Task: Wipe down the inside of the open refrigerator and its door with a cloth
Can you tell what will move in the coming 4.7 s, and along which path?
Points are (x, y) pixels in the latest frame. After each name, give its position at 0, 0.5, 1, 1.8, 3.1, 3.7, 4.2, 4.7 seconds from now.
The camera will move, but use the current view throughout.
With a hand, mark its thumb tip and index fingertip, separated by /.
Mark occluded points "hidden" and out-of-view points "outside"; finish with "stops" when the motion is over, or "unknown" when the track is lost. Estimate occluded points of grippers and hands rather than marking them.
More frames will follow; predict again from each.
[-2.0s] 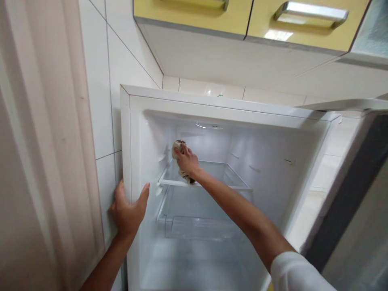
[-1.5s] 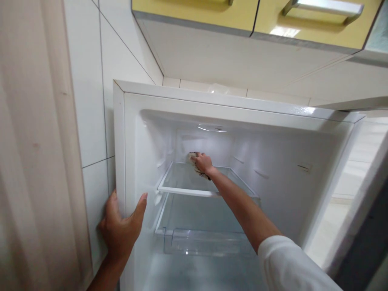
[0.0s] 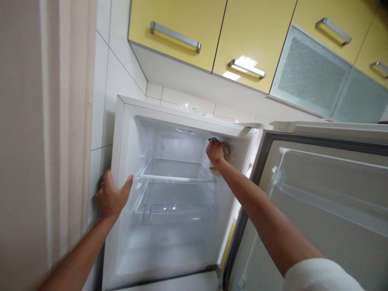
beige patterned cloth: (218, 153) (210, 151) (194, 146) (164, 150) hidden hidden (176, 234) (195, 265)
left hand: (132, 176)/(108, 171) (130, 176)/(106, 172) (130, 177)/(106, 173) (128, 177)/(108, 173) (129, 180)/(111, 173) (128, 178)/(110, 173) (129, 180)/(112, 172) outside/(165, 280)
right hand: (210, 147)/(209, 145) (207, 143)/(205, 142) (208, 136)/(211, 136) (183, 142)/(184, 135) unknown

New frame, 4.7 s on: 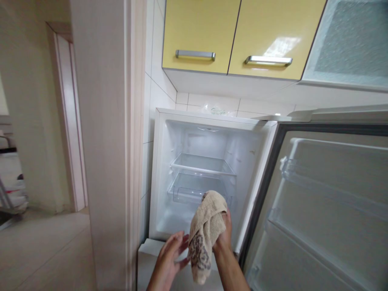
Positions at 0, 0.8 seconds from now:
beige patterned cloth: (206, 230) (181, 227)
left hand: (180, 234)/(185, 233) (191, 242)/(181, 222)
right hand: (217, 208)/(216, 200) (186, 267)/(195, 240)

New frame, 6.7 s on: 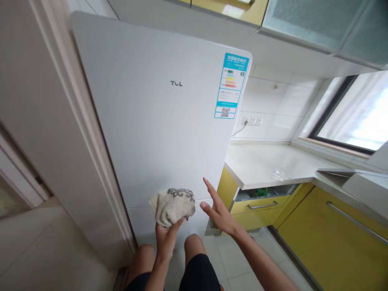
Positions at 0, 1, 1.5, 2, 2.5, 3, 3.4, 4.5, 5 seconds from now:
beige patterned cloth: (173, 205) (251, 165) (249, 171) stops
left hand: (183, 214)/(171, 203) (181, 234)/(177, 225) unknown
right hand: (201, 204)/(203, 179) (249, 170)/(252, 161) (238, 174)/(246, 160) (195, 254)/(196, 233) (193, 265)/(192, 244) (193, 251)/(192, 245) (196, 249)/(192, 252) (246, 165)/(261, 163) (248, 169)/(250, 169)

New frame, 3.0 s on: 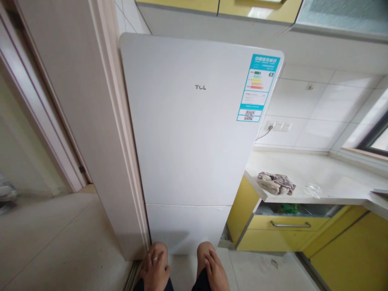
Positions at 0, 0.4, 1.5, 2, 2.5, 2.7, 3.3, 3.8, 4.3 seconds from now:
beige patterned cloth: (276, 184) (276, 184) (276, 184) (276, 179) (281, 203) (264, 219) (181, 232) (166, 229) (106, 270)
right hand: (206, 259)/(204, 253) (210, 258)/(204, 260) (270, 174)/(289, 173) (273, 179)/(276, 179) (275, 209)/(278, 202) (253, 222)/(256, 211) (198, 269)/(201, 223) (202, 280)/(207, 220) (172, 212)/(157, 195)

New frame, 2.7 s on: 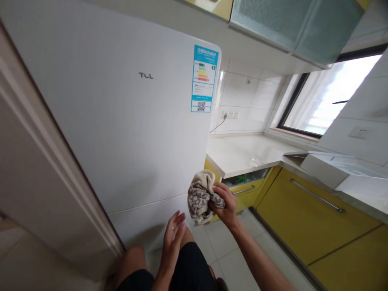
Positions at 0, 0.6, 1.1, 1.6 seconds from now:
beige patterned cloth: (203, 197) (140, 226) (127, 232) outside
left hand: (180, 225)/(178, 214) (155, 231)/(153, 211) (130, 236)/(130, 222) outside/(47, 290)
right hand: (210, 199)/(211, 190) (164, 258)/(160, 217) (162, 267)/(165, 213) (131, 216)/(107, 205)

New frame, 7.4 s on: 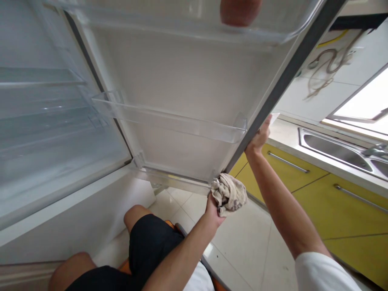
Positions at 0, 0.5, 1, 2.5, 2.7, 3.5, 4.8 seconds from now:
beige patterned cloth: (229, 194) (195, 208) (134, 185) (203, 177) (201, 178) (160, 163) (184, 143)
white upper refrigerator door: (191, 85) (191, 84) hidden (192, 86) (190, 85) hidden (212, 69)
left hand: (221, 184)/(230, 185) (190, 196)/(193, 194) (134, 187)/(128, 183) (204, 178)/(206, 178) (201, 178)/(201, 178) (149, 161)/(157, 155) (167, 137)/(166, 135)

